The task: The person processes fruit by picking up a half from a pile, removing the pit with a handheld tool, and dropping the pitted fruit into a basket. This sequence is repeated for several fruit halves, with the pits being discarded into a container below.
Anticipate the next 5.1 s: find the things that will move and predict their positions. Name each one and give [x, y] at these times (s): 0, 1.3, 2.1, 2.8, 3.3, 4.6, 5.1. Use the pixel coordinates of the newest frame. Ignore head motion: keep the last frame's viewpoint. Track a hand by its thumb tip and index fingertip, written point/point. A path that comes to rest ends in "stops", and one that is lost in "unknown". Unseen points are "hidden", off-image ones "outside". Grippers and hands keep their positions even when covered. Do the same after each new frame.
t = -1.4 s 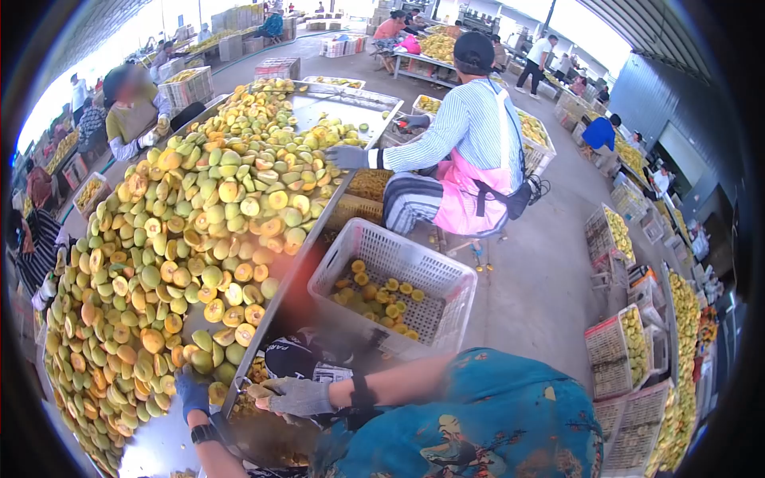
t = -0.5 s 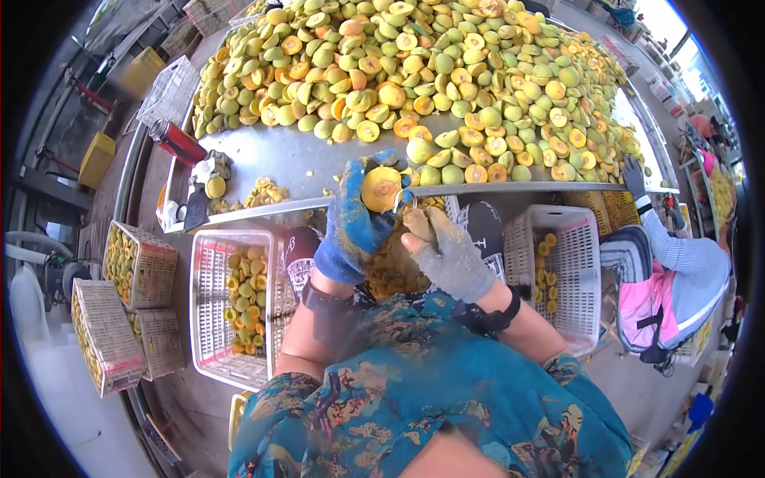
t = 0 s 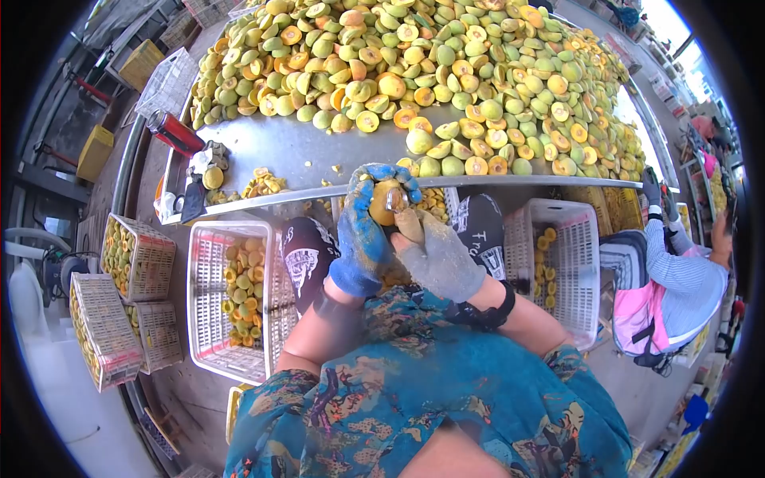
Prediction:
pitting tool with wooden handle and metal loop: [405, 219] [403, 273] [448, 198] [413, 214] [405, 236] [394, 251] [403, 240]
yellow peach half: [408, 168] [408, 168] [408, 168] [394, 179] [389, 210] [352, 216] [357, 244]
left hand: [362, 180]/[387, 175] [387, 174]/[411, 169] [344, 178]/[330, 162] [392, 169]/[397, 155] [374, 206]/[382, 185] [352, 201]/[357, 195] [346, 223]/[349, 211]
right hand: [392, 239]/[403, 221] [427, 303]/[406, 295] [444, 206]/[433, 206] [407, 232]/[408, 219] [395, 256]/[400, 232] [392, 267]/[398, 261] [400, 242]/[400, 252]

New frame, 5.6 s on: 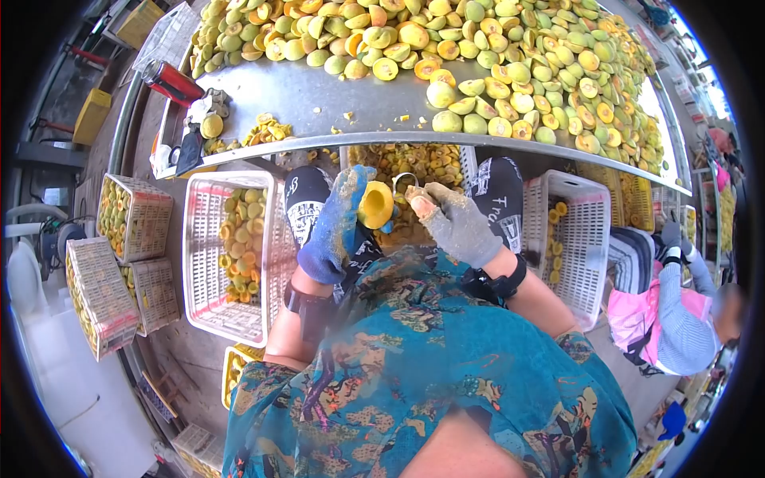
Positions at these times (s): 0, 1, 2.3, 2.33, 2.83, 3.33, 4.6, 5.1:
pitting tool with wooden handle and metal loop: [415, 195] [427, 196] [444, 163] [443, 165] [449, 174] [449, 181] [431, 230] [427, 179]
yellow-green peach half: [441, 94] [441, 94] [418, 142] [419, 144] [430, 144] [440, 152] [425, 143] [389, 179]
left hand: [357, 179]/[369, 174] [252, 176]/[226, 164] [406, 127]/[425, 112] [401, 126]/[425, 111] [403, 117]/[432, 108] [404, 122]/[436, 117] [434, 161]/[426, 121] [379, 166]/[383, 157]
right hand: [414, 204]/[418, 200] [430, 210]/[436, 204] [432, 183]/[449, 167] [431, 183]/[448, 167] [433, 196]/[454, 172] [433, 202]/[436, 184] [458, 239]/[417, 250] [421, 197]/[440, 174]

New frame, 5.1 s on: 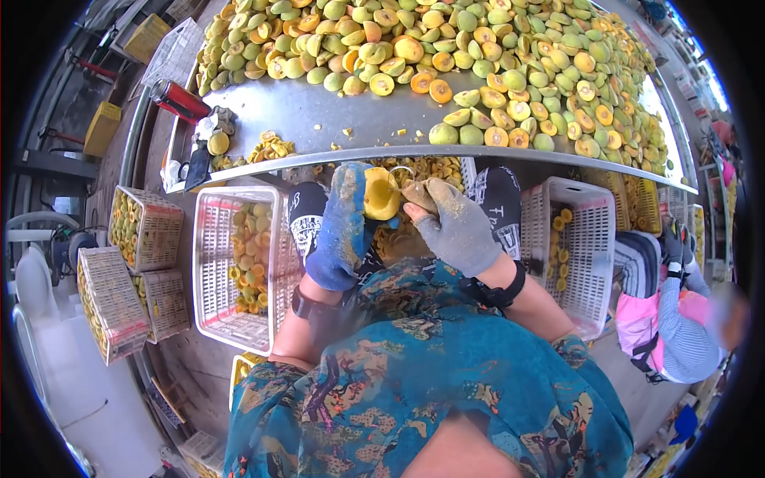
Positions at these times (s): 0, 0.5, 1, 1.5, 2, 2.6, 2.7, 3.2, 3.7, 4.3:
pitting tool with wooden handle and metal loop: [415, 192] [416, 178] [399, 198] [410, 203] [420, 215] [595, 208] [601, 217] [599, 200] [598, 267] [610, 378]
bunch of peach halves: hidden hidden [485, 120] [485, 120] [485, 120] [495, 112] [488, 111] [397, 96] [401, 106] [401, 106]
left hand: [369, 182]/[374, 172] [341, 181]/[357, 176] [361, 183]/[375, 177] [393, 193]/[391, 187] [209, 202]/[179, 191] [552, 146]/[556, 129] [541, 149]/[543, 128] [457, 133]/[464, 116] [455, 161]/[448, 149] [421, 142]/[418, 140]
right hand: [410, 210]/[428, 187] [412, 193]/[427, 184] [380, 223]/[387, 200] [398, 226]/[396, 203] [419, 241]/[416, 221] [583, 215]/[578, 216] [590, 219]/[584, 223] [588, 203]/[584, 205] [586, 270]/[580, 270] [598, 379]/[593, 378]

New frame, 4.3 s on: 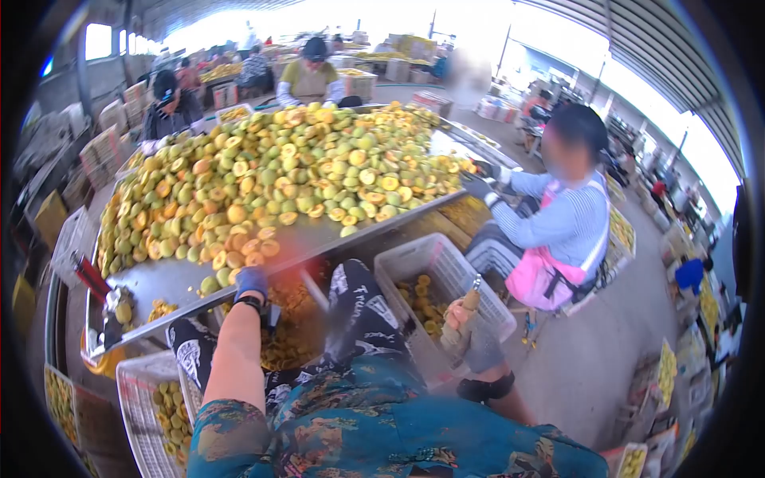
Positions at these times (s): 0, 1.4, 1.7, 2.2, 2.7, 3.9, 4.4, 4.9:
pitting tool with wooden handle and metal loop: [471, 298] [301, 238] [295, 234] [268, 242] [250, 239] [233, 305] [247, 314] [244, 316]
yellow-green peach half: hidden hidden hidden hidden [236, 257] [216, 290] [227, 296] [226, 298]
left hand: [260, 273]/[259, 274] [241, 272]/[244, 271] [199, 266]/[211, 267] [221, 279]/[233, 278] [239, 275]/[226, 258] [200, 287]/[212, 280] [208, 291]/[223, 288] [206, 285]/[228, 288]
right hand: [460, 308]/[458, 312] [297, 253]/[300, 259] [290, 243]/[293, 233] [264, 250]/[266, 242] [238, 248]/[242, 253] [232, 320]/[234, 304] [245, 327]/[241, 312] [246, 329]/[243, 325]

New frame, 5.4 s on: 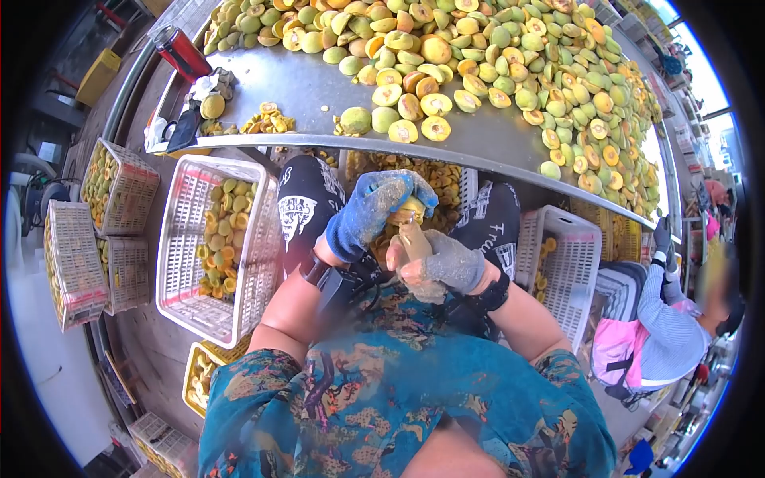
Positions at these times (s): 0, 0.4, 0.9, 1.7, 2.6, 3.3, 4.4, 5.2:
pitting tool with wooden handle and metal loop: [412, 238] [409, 229] [444, 220] [461, 184] [426, 200] [402, 212] [433, 166] [397, 196]
yellow-green peach half: [408, 210] [393, 164] [388, 178] [431, 190] [396, 187] [214, 150] hidden hidden
large green-skinned peach half: [355, 121] [355, 121] [355, 121] [355, 121] [355, 121] [355, 121] [348, 107] [376, 158]
left hand: [408, 180]/[426, 199] [362, 137]/[402, 140] [370, 159]/[391, 161] [422, 177]/[426, 157] [394, 179]/[394, 160] [223, 161]/[205, 144] [305, 87]/[358, 83] [379, 165]/[371, 130]
right hand: [405, 271]/[396, 266] [402, 247]/[397, 225] [452, 204]/[432, 222] [448, 201]/[447, 185] [418, 220]/[433, 196] [403, 227]/[414, 213] [422, 189]/[421, 174] [378, 219]/[395, 183]

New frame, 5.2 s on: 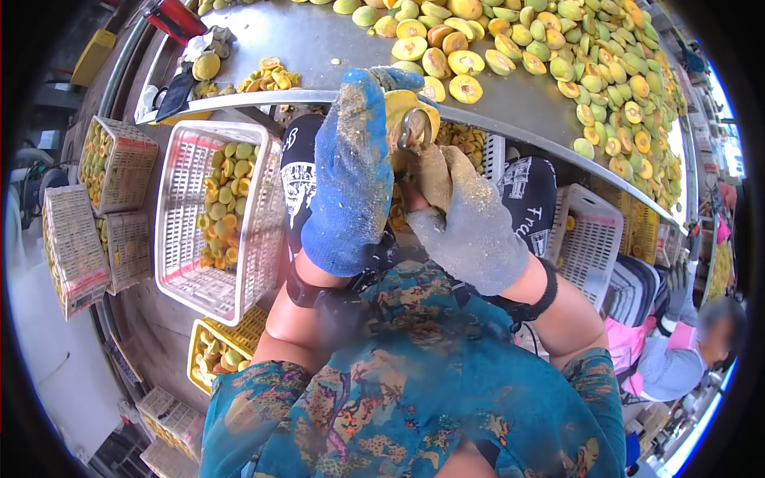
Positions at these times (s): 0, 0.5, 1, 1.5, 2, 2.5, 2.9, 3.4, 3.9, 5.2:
pitting tool with wooden handle and metal loop: [432, 170] [444, 170] [446, 176] [468, 142] [432, 52] [450, 46] [450, 43] [456, 52] [450, 46] [445, 48]
large green-skinned peach half: [410, 119] [423, 137] [445, 135] [477, 107] [422, 46] [441, 33] [441, 36] [449, 41] [440, 39] [440, 50]
left hand: [413, 129]/[402, 82] [394, 87]/[428, 101] [442, 88]/[454, 110] [494, 75]/[486, 96] [431, 15]/[435, 28] [449, 2]/[450, 13] [442, 9]/[443, 10] [448, 32]/[456, 15] [450, 9]/[460, 27] [454, 18]/[454, 30]
right hand: [406, 198]/[430, 153] [427, 195]/[438, 161] [431, 200]/[440, 166] [447, 161]/[446, 152] [418, 58]/[416, 79] [445, 47]/[447, 71] [446, 43]/[457, 78] [449, 54]/[460, 87] [448, 47]/[445, 73] [441, 38]/[438, 73]

